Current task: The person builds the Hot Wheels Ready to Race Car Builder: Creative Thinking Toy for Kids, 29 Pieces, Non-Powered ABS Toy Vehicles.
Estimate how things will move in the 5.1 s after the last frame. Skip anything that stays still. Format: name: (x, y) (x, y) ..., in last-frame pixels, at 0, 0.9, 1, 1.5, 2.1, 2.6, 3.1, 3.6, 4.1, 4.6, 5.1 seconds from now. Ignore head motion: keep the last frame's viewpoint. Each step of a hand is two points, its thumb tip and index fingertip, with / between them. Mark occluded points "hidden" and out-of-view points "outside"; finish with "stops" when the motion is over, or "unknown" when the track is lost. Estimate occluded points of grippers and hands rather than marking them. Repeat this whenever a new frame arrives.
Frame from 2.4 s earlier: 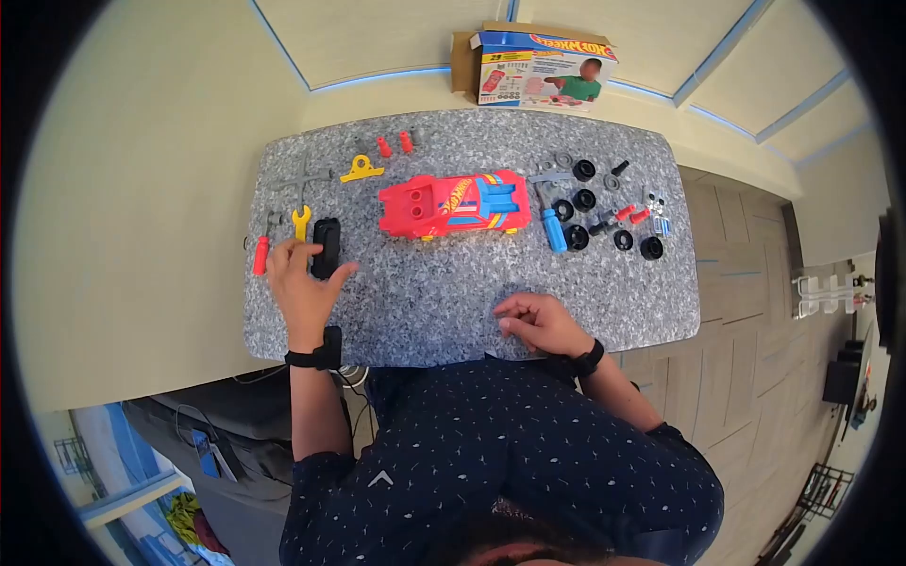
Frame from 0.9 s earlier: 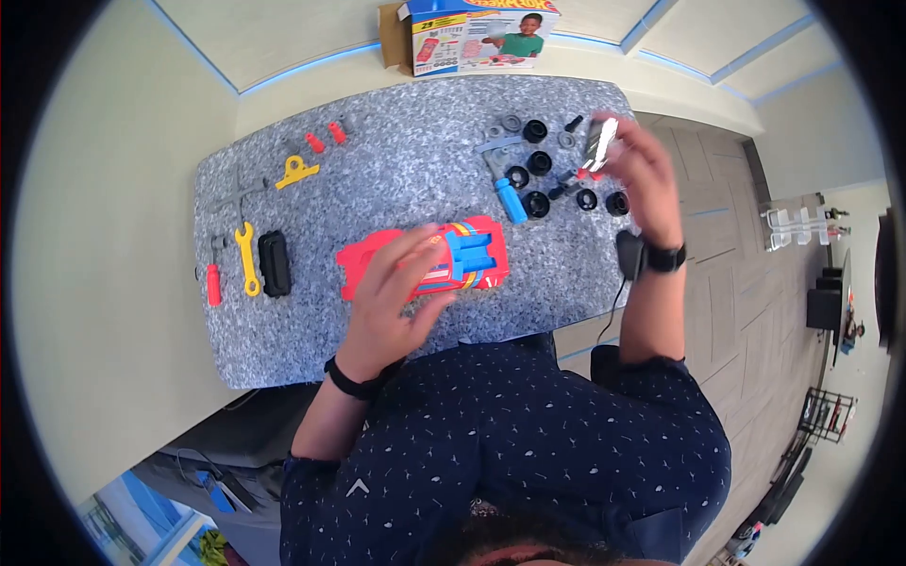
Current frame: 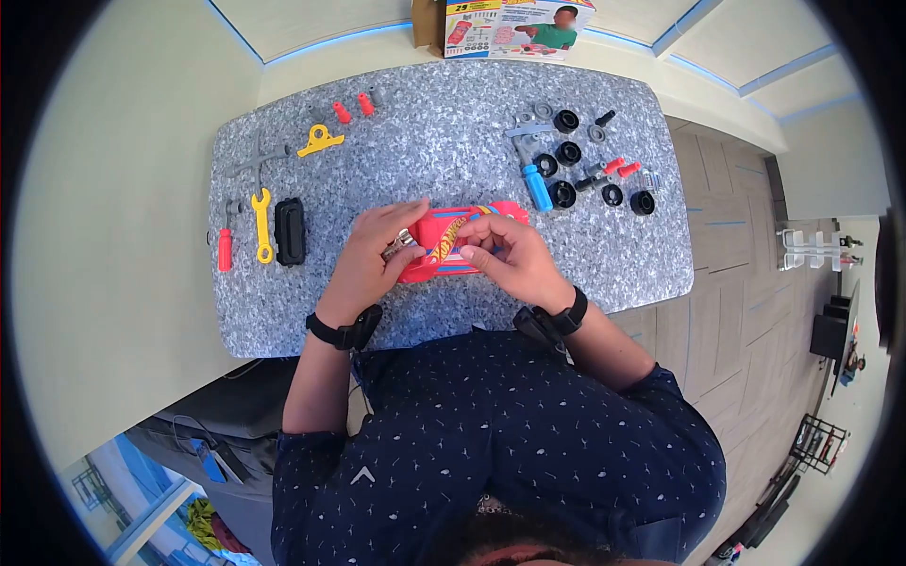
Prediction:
gray screw: (596, 175) (596, 175) (597, 177) (602, 180) (445, 262) (342, 206) (346, 200) (348, 211) hidden hidden hidden
red screw: (613, 166) (613, 166) (613, 166) (613, 166) (613, 166) (613, 166) (627, 155) (550, 162) (414, 223) (408, 230) (399, 231)
left hand: (419, 252)/(427, 209) (411, 259)/(412, 219) (411, 258)/(410, 218) (412, 264)/(399, 213) (431, 267)/(425, 231) (347, 214)/(344, 192) (348, 217)/(346, 196) (350, 222)/(343, 194) (405, 248)/(406, 226) (406, 241)/(413, 221) (405, 240)/(400, 202)
right hand: (466, 253)/(460, 238) (497, 222)/(501, 200) (546, 185)/(556, 164) (609, 186)/(613, 172) (453, 284)/(460, 268) (619, 160)/(626, 145) (635, 162)/(635, 149) (564, 177)/(570, 160) (436, 249)/(435, 234) (554, 196)/(553, 177) (536, 181)/(543, 162)

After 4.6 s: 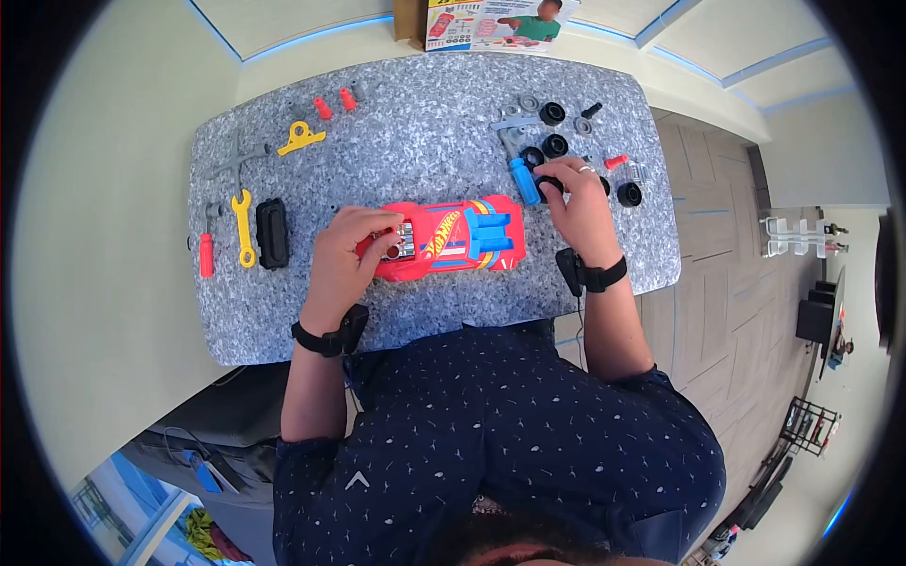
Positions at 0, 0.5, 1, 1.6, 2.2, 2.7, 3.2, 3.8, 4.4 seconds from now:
red toy car body: (439, 238) (435, 239) (426, 253) (424, 256) (420, 262) (425, 266) (429, 265) (442, 242) (439, 240)
red screw: (616, 161) (616, 161) (616, 161) (616, 161) (616, 161) (616, 161) (616, 161) (616, 161) (604, 125)
blue-handled screwdriver: (522, 178) (520, 164) (384, 219) (371, 211) (378, 218) (385, 215) (368, 217) (506, 160) (646, 145)
left hand: (393, 240)/(400, 219) (393, 239)/(387, 200) (380, 234)/(370, 216) (380, 237)/(378, 205) (376, 237)/(379, 193) (382, 237)/(388, 197) (407, 251)/(399, 228) (416, 250)/(414, 211) (398, 245)/(386, 196)
right hand: (542, 190)/(541, 170) (525, 175)/(533, 156) (398, 233)/(373, 195) (366, 248)/(359, 202) (363, 252)/(363, 207) (377, 239)/(365, 202) (372, 232)/(349, 203) (507, 153)/(485, 120) (616, 131)/(621, 128)

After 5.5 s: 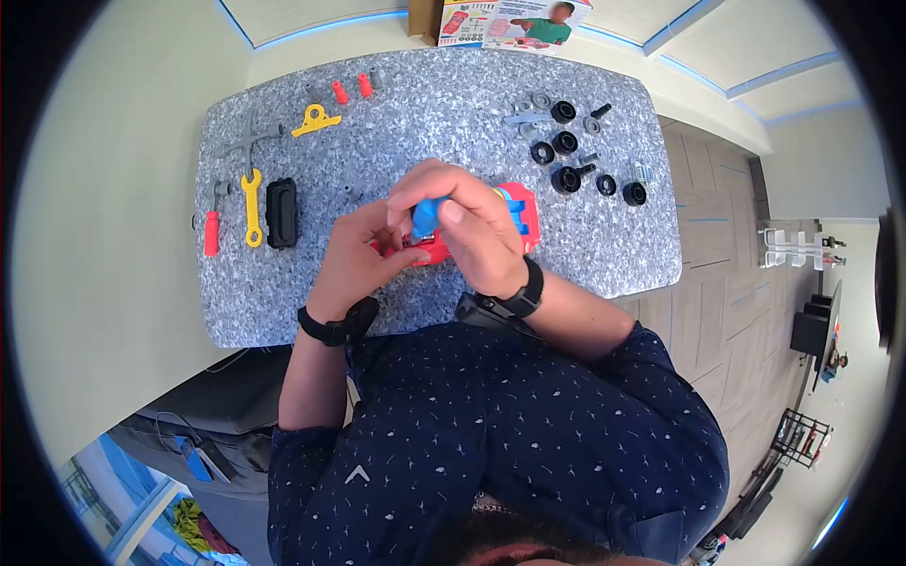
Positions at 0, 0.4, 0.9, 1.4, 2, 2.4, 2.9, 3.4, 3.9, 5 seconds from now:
red screw: hidden hidden hidden hidden hidden hidden hidden hidden (414, 238) (399, 249)
blue-handled screwdriver: (428, 216) (416, 228) (405, 247) (424, 238) (421, 242) (421, 246) (422, 254) (419, 257) (643, 182) (666, 204)
chrome exhaust piece: (641, 171) (641, 171) (641, 171) (641, 171) (641, 171) (641, 171) (641, 171) (641, 171) hidden (657, 197)
left hand: (420, 257)/(409, 231) (422, 246)/(415, 231) (419, 248)/(422, 229) (418, 252)/(421, 237) (430, 254)/(418, 246) (435, 254)/(424, 232) (435, 256)/(426, 234) (436, 256)/(436, 221) (413, 253)/(423, 225) (439, 254)/(444, 204)
right hand: (450, 206)/(397, 208) (426, 231)/(377, 216) (399, 266)/(376, 233) (410, 252)/(386, 223) (414, 258)/(383, 221) (406, 268)/(380, 230) (403, 273)/(386, 237) (405, 264)/(389, 240) (624, 169)/(626, 153) (653, 211)/(661, 185)

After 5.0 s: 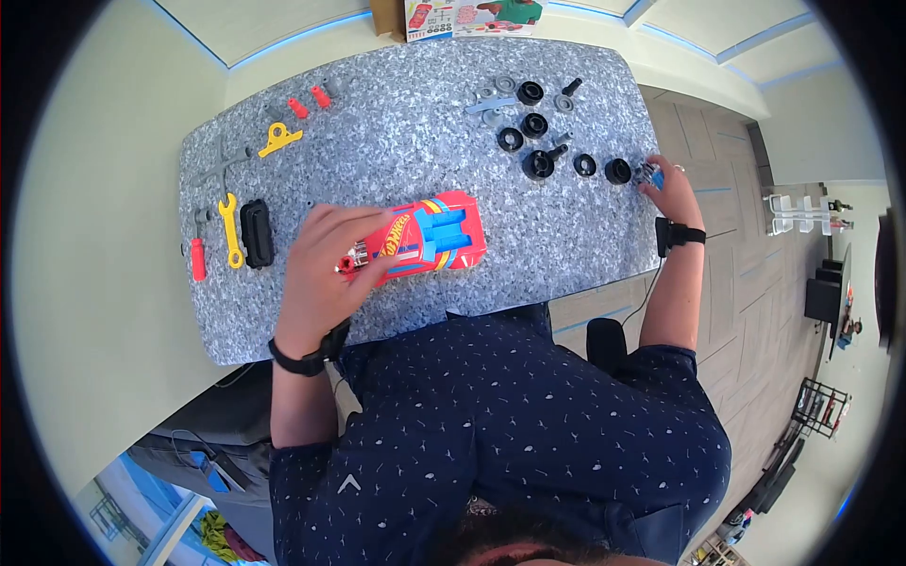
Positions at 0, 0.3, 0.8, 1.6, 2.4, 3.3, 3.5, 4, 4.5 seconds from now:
red toy car body: (403, 241) (402, 240) (395, 241) (396, 239) (401, 241) (423, 211) (420, 210) (427, 209) (430, 207)
chrome engine block with two holes: (355, 256) hidden hidden hidden (351, 250) (370, 230) (369, 229) (368, 224) hidden
blue-handled screwdriver: (655, 178) (627, 180) (472, 226) (497, 225) (547, 211) (441, 274) (441, 269) (608, 170) (522, 170)
chrome exhaust piece: (644, 173) (601, 171) (444, 232) (445, 231) (444, 231) (453, 173) stops
black wheel: (538, 164) (538, 164) (538, 164) (538, 164) (533, 198) (401, 264) (397, 258) stops
left hand: (393, 262)/(388, 212) (437, 269)/(427, 193) (436, 271)/(425, 194) (436, 271)/(432, 234) (354, 297)/(350, 222) (389, 280)/(358, 208) (390, 279)/(358, 206) (385, 268)/(367, 204) (413, 283)/(389, 205)
right hand: (642, 187)/(648, 159) (593, 196)/(603, 155) (456, 255)/(440, 209) (471, 232)/(469, 213) (529, 216)/(531, 183) (409, 292)/(405, 257) (411, 286)/(401, 242) (585, 157)/(590, 147) (511, 174)/(504, 148)

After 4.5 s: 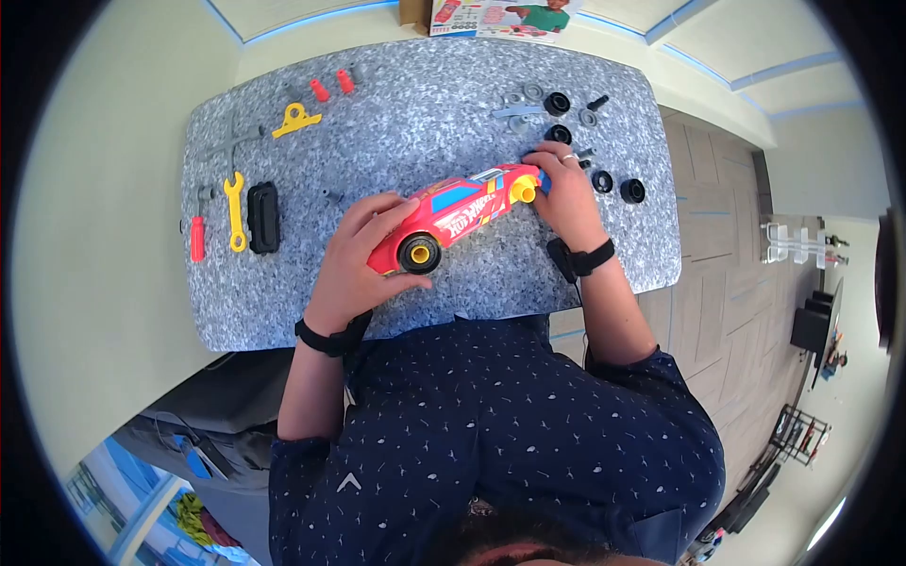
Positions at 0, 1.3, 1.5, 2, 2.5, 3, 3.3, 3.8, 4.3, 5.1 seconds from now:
red toy car body: (456, 211) (435, 212) (435, 212) (446, 213) (447, 215) (447, 213) (443, 217) (438, 209) stops
blue-handled screwdriver: (544, 181) (450, 246) (450, 249) (502, 240) (573, 198) (472, 267) (491, 268) (409, 297) (432, 266) (421, 274)
chrome exhaust piece: (488, 174) hidden hidden (474, 176) stops
black wheel: (419, 253) (413, 258) (411, 259) (411, 257) (410, 256) (412, 259) (413, 259) (407, 258) stops
black wheel rim ring: (532, 156) (413, 257) (412, 257) (416, 258) (413, 256) (416, 259) (418, 259) hidden hidden hidden
black bolt: (578, 167) (578, 167) (578, 167) (578, 167) (581, 167) (432, 275) (423, 262) hidden hidden hidden
right hand: (532, 184)/(529, 156) (425, 259)/(420, 231) (423, 268)/(416, 237) (457, 248)/(460, 216) (556, 193)/(566, 162) (435, 281)/(417, 267) (531, 265)/(458, 241) (416, 323)/(382, 303) (412, 299)/(379, 279) (413, 309)/(374, 282)

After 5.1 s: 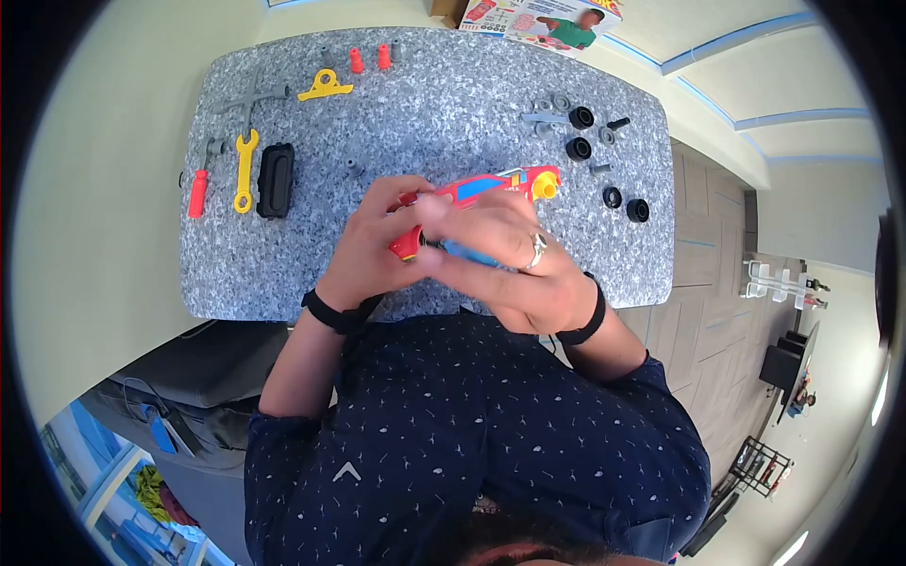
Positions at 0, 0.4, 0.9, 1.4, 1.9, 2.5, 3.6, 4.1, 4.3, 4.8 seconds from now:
red toy car body: (471, 197) (472, 198) (472, 196) (475, 193) (472, 205) (474, 210) (448, 213) stops
blue-handled screwdriver: (469, 253) (477, 242) (472, 253) (486, 246) (610, 202) (631, 195) (592, 230) (567, 237) (592, 233) (647, 166)
black wheel: (433, 238) (434, 237) (434, 237) (437, 237) (437, 243) (419, 233) (405, 229) stops
black wheel rim ring: hidden hidden hidden hidden (438, 245) (418, 235) (405, 231) stops
black bolt: hidden hidden hidden hidden (442, 248) (427, 237) (412, 232) stops
black wheel: (578, 147) (578, 147) (578, 147) (578, 147) (578, 147) (578, 147) (553, 212) (529, 223) stops
left hand: (442, 257)/(448, 201) (447, 264)/(447, 197) (447, 263)/(447, 197) (444, 261)/(448, 197) (441, 276)/(447, 202) (388, 245)/(435, 195) (532, 253)/(540, 180) (519, 244)/(540, 200) stops
right hand: (450, 289)/(425, 254) (464, 275)/(437, 245) (453, 290)/(442, 259) (450, 290)/(442, 256) (593, 186)/(601, 154) (610, 185)/(629, 170) (549, 240)/(561, 198) (531, 249)/(539, 208) (564, 230)/(573, 202) (630, 162)/(636, 148)

